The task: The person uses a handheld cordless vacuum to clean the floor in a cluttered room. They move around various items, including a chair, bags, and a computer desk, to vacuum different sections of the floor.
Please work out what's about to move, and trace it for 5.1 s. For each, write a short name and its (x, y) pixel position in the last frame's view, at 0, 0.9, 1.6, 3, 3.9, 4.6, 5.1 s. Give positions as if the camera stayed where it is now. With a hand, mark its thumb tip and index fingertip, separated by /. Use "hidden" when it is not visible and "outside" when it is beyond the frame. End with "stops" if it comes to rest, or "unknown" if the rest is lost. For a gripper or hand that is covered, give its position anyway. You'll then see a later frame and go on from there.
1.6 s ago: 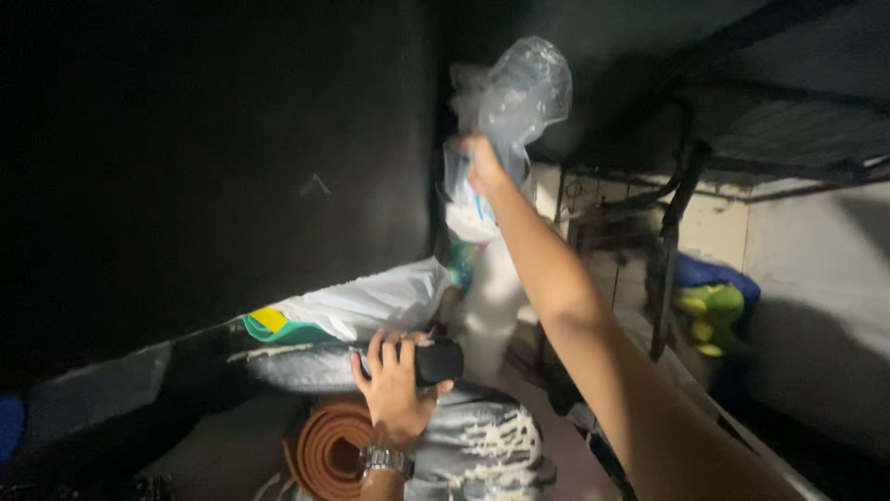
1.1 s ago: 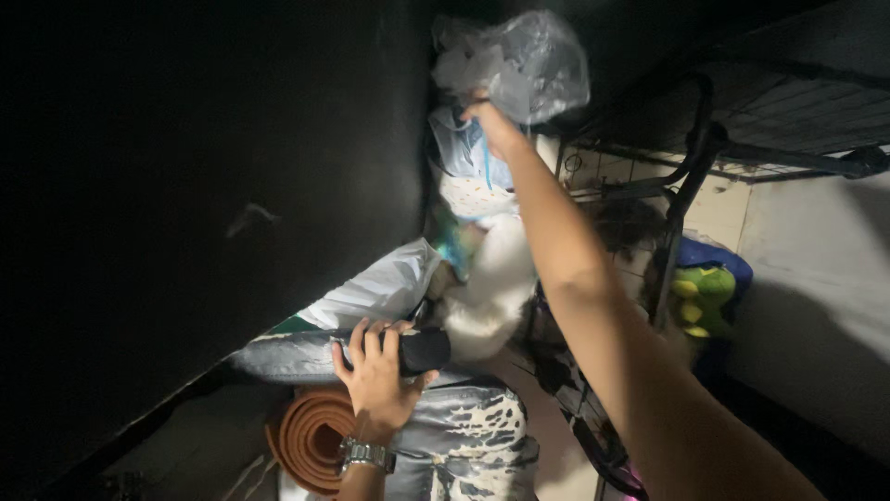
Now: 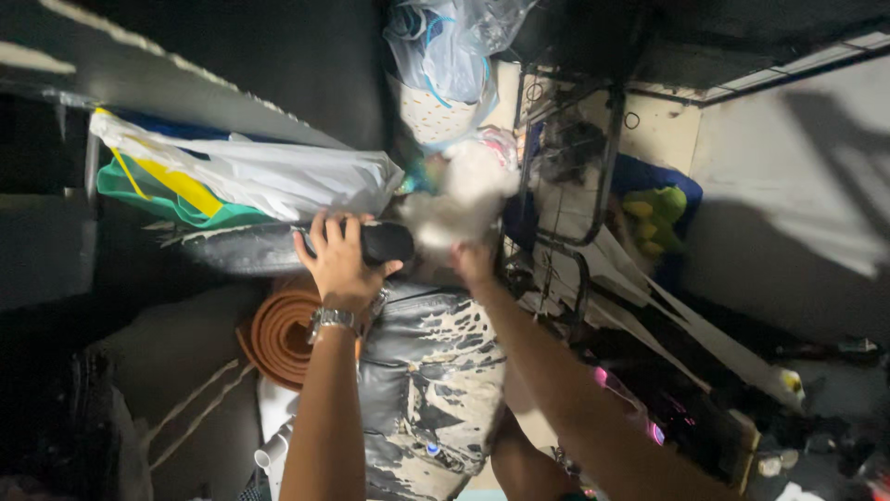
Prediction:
left hand: (400, 268)/(363, 217) (388, 458)/(359, 424) outside outside outside outside outside
right hand: (455, 234)/(451, 241) (490, 381)/(480, 380) (497, 467)/(480, 453) outside outside outside outside

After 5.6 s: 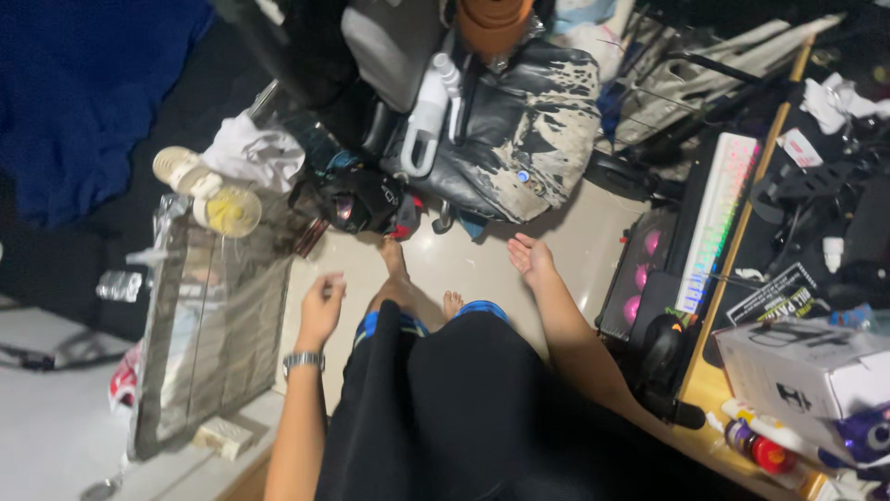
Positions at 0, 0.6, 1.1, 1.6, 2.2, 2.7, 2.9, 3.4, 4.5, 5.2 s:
left hand: (340, 282)/(339, 276) (350, 198)/(350, 187) (405, 126)/(433, 141) (327, 76)/(362, 96) (423, 178)/(441, 197) (412, 293)/(420, 308) (404, 318)/(411, 330) (414, 275)/(419, 291) (371, 209)/(381, 226) (346, 199)/(355, 215)
right hand: (524, 236)/(513, 229) (452, 202)/(439, 197) (373, 105)/(384, 76) (427, 273)/(440, 268) (414, 450)/(425, 441) outside outside outside (377, 393)/(381, 384) (356, 381)/(361, 372)

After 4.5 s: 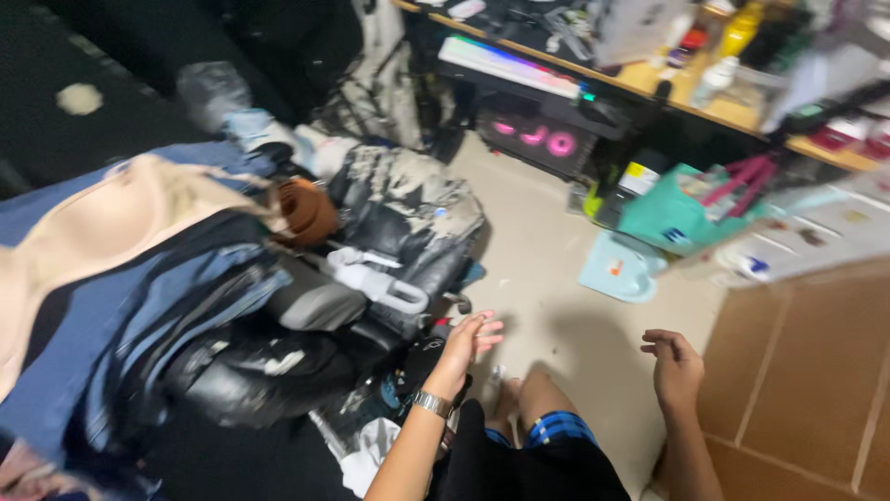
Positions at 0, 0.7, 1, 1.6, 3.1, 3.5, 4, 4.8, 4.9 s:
left hand: (476, 320)/(490, 317) (460, 347)/(474, 345) (469, 349)/(483, 347) (451, 362)/(465, 360) (526, 256)/(534, 251) (517, 286)/(523, 279) (502, 314)/(504, 305) (505, 228)/(510, 220) (530, 199)/(537, 194)
right hand: (657, 337)/(646, 333) (643, 358)/(633, 355) (657, 364)/(646, 361) (640, 342)/(629, 339) (645, 169)/(636, 169) (626, 154)/(615, 160) (615, 159)/(605, 162) (628, 145)/(617, 147) (666, 138)/(654, 138)

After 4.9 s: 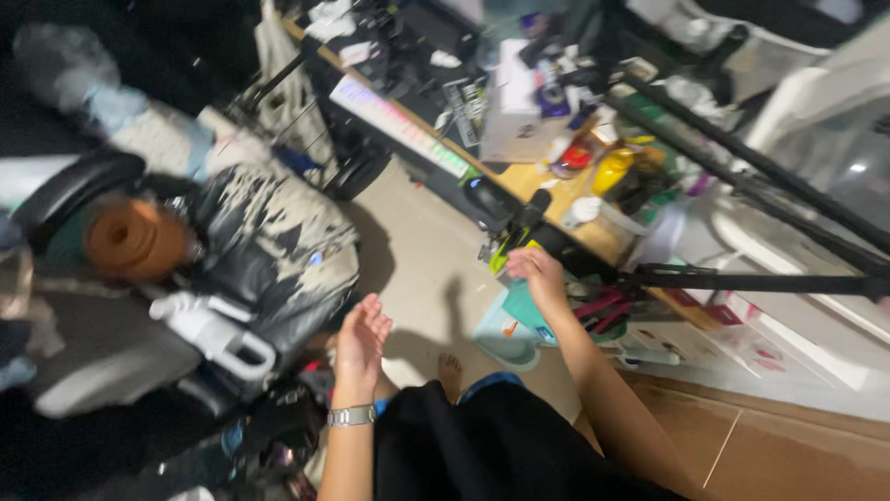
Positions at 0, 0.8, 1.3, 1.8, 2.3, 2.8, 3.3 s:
black hair styler with wrapped cord: (396, 49) (396, 49) (381, 20) (380, 19) outside outside outside
left hand: (359, 307)/(373, 298) (355, 242)/(360, 235) (287, 165)/(296, 161) (259, 180)/(268, 176) (257, 168)/(264, 163) (329, 128)/(331, 122) (428, 15)/outside
right hand: (524, 260)/(513, 256) (465, 189)/(461, 187) (401, 62)/(416, 44) (402, 64)/(409, 39) outside outside outside

